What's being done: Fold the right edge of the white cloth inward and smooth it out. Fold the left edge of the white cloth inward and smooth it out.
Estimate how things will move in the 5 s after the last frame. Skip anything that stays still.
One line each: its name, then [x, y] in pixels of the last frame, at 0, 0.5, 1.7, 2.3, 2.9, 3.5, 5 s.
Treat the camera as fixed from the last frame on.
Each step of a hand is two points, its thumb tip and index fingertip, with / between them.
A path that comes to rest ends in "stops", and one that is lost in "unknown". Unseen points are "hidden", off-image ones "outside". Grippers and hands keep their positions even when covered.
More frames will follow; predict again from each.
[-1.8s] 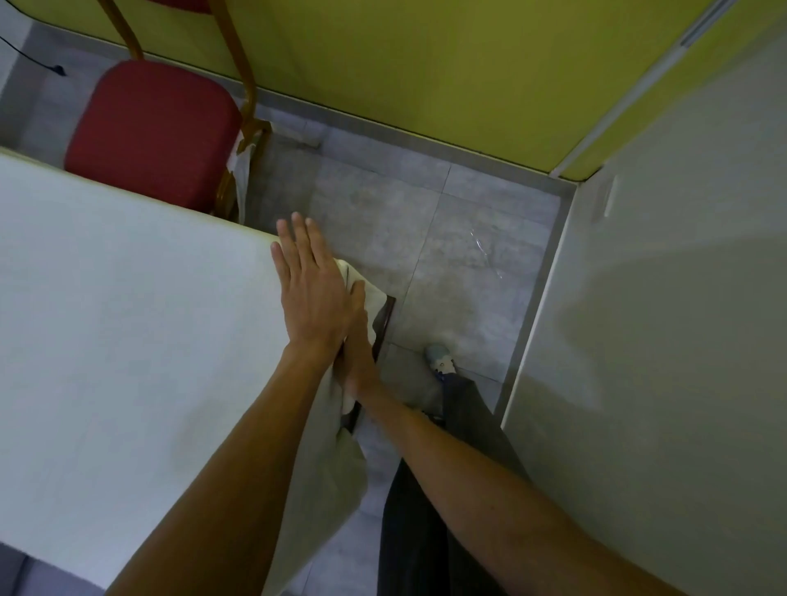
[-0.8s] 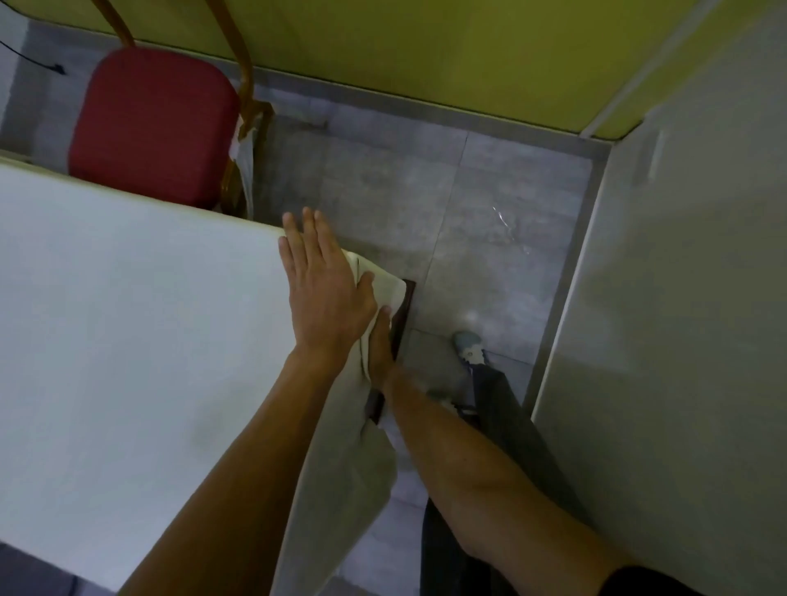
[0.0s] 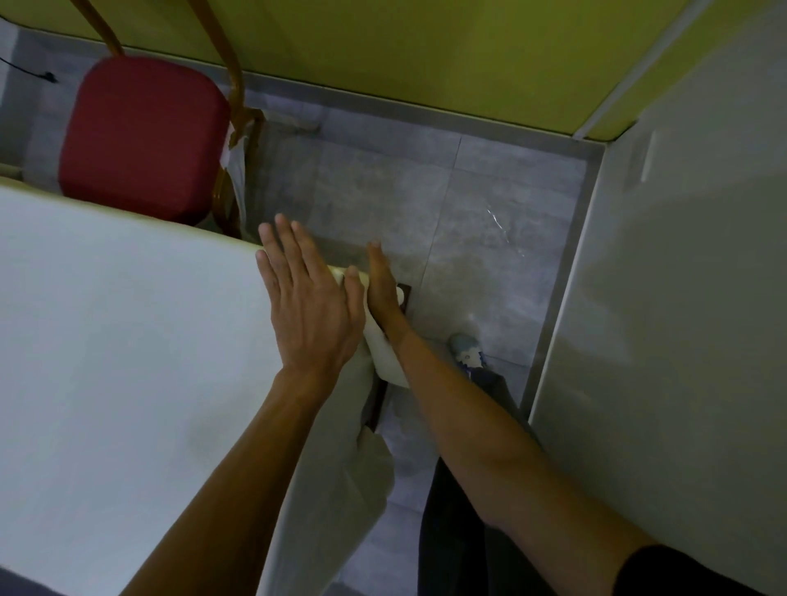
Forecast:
white tablecloth: [135, 375] [149, 376] [152, 371] [89, 389] outside outside outside
left hand: [347, 263]/[290, 223] [344, 263]/[290, 221] [342, 265]/[294, 224] [344, 266]/[299, 229] [306, 387]/[240, 373] outside outside
right hand: [364, 247]/[364, 250] [356, 279]/[351, 248] [379, 267]/[373, 265] [382, 233]/[377, 227] [254, 320]/[244, 279] [251, 359]/[248, 299] outside

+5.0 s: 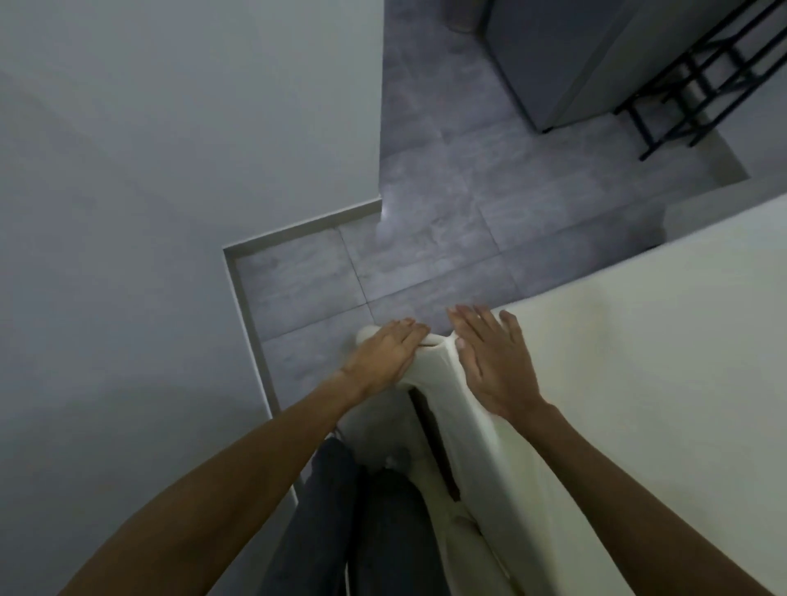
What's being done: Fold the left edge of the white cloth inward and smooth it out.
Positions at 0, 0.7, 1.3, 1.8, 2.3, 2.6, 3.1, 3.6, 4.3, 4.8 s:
white tablecloth: [682, 381] [624, 378] [618, 388] [614, 387] [617, 385] [619, 383] [613, 379] [613, 382] [602, 384] [590, 382]
left hand: [412, 361]/[420, 334] [410, 334]/[411, 329] [386, 336]/[398, 331] [420, 370]/[416, 352] [382, 340]/[398, 336] [400, 368]/[402, 348] [379, 372]/[388, 348] [385, 384]/[392, 357] [429, 409]/[420, 380] unknown
right hand: [462, 334]/[457, 310] [443, 347]/[457, 306] [443, 347]/[455, 310] [443, 348]/[454, 312] [443, 348]/[454, 314] [443, 348]/[452, 315] [443, 348]/[451, 315] [442, 348]/[451, 317] [442, 348]/[450, 316] [433, 359]/[469, 308]

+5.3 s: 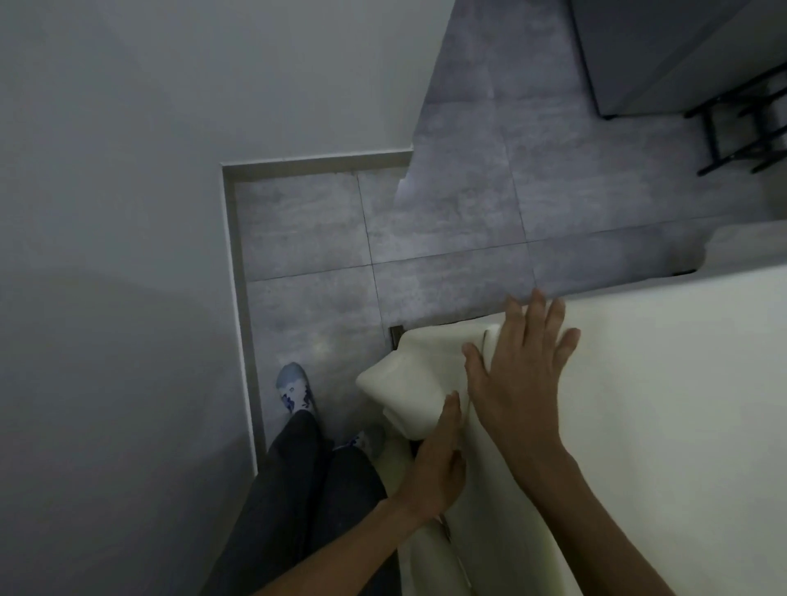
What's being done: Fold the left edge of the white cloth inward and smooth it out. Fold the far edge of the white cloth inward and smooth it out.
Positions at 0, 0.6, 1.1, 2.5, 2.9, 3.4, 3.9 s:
white tablecloth: [676, 430] [643, 407] [670, 403] outside outside outside outside
left hand: [462, 444]/[458, 391] [441, 333]/[441, 310] [465, 332]/[476, 298] [566, 370]/[551, 317] [635, 413]/[676, 393] [756, 331]/[774, 327] outside
right hand: [474, 344]/[515, 302] [479, 339]/[516, 300] [481, 342]/[513, 303] outside [635, 458]/[674, 474] [738, 460]/[746, 505] outside

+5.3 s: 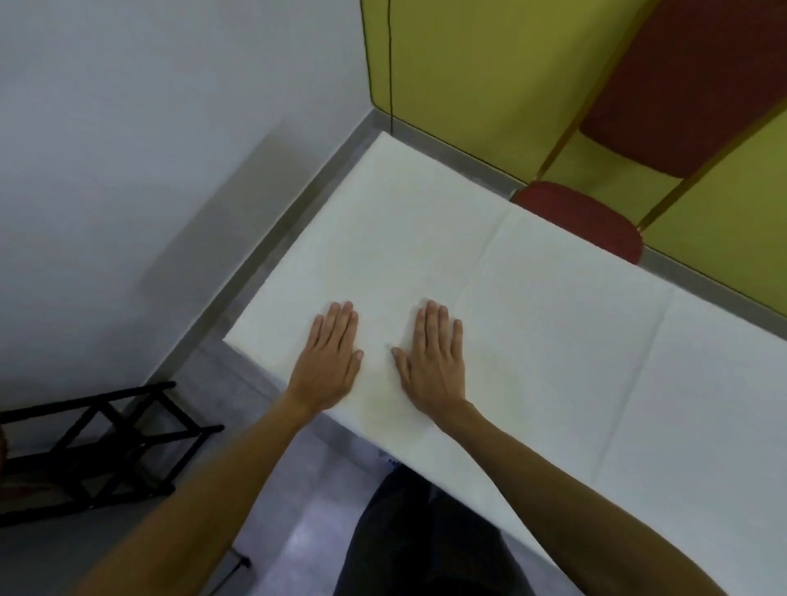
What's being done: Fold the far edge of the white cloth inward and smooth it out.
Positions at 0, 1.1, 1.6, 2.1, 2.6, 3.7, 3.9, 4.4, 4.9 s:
white tablecloth: [553, 356] [559, 394] [543, 325] [514, 343] [552, 349] [535, 399] [519, 399] [496, 380] [492, 368]
left hand: [357, 350]/[348, 315] [525, 250]/[528, 219] [415, 176]/[413, 150] [409, 181]/[404, 152] [418, 224]/[420, 197] [316, 346]/[321, 307] [302, 349]/[304, 309] [307, 341]/[310, 300] [315, 327]/[318, 286]
right hand: [398, 347]/[428, 311] [561, 267]/[599, 254] [424, 192]/[452, 177] [538, 232]/[575, 227] [495, 247]/[529, 232] [473, 419]/[518, 408] [457, 420]/[509, 414] [451, 406]/[510, 402] [458, 391]/[512, 383]

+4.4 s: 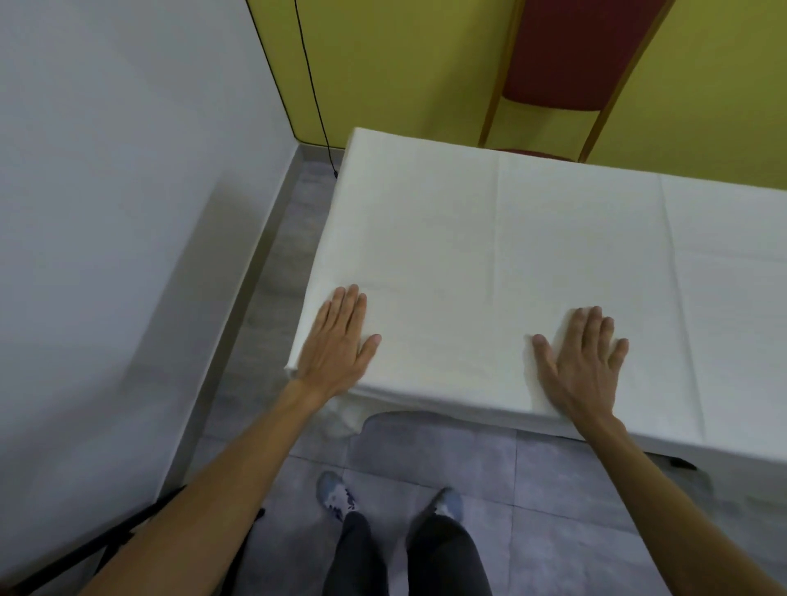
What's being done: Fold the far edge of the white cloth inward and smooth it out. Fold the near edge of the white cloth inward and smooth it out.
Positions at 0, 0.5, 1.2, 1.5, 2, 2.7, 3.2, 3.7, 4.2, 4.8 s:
white tablecloth: [578, 289] [571, 280] [564, 274] [558, 281] [516, 298] [446, 291] [425, 284] [420, 282] [382, 306] [396, 289]
left hand: [374, 335]/[358, 297] [377, 318]/[360, 281] [391, 264]/[373, 229] [388, 267]/[365, 237] [367, 365]/[344, 328] [276, 400]/[263, 370] [292, 383]/[287, 380] [282, 443]/[271, 445] [290, 372]/[295, 369] [258, 441]/[263, 447]
right hand: [541, 337]/[587, 314] [541, 321]/[581, 296] [551, 285]/[584, 260] [547, 291]/[582, 266] [372, 328]/[377, 285] [301, 342]/[296, 296] [305, 344]/[296, 304] [302, 347]/[298, 305] [287, 372]/[289, 359] [290, 368]/[297, 365]

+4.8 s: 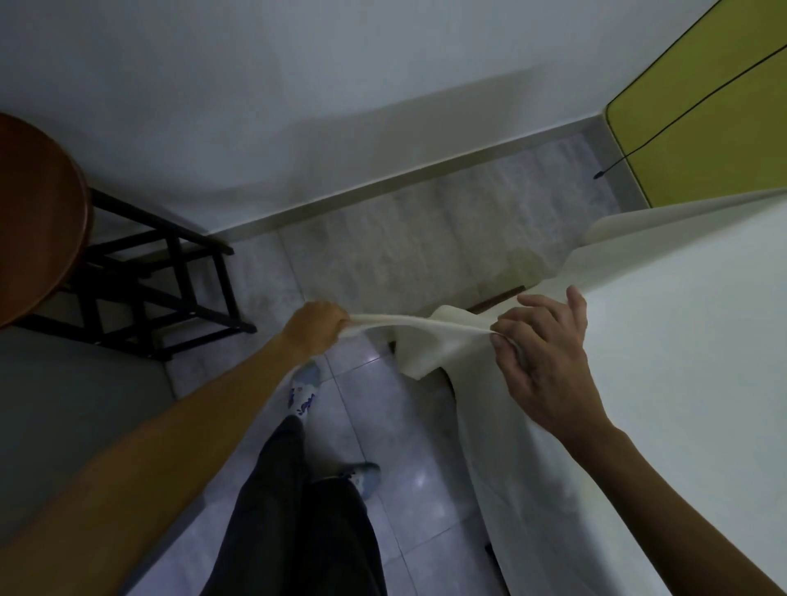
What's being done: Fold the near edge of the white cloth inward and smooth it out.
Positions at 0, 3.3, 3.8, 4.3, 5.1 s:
white tablecloth: [689, 399] [716, 356] outside outside outside
left hand: [349, 315]/[342, 321] [525, 301]/[513, 304] [574, 284]/[565, 295] [700, 343]/[745, 327] outside
right hand: [502, 332]/[500, 333] [511, 317]/[522, 295] [548, 296]/[622, 290] [675, 372]/[708, 403] [670, 378]/[710, 412]

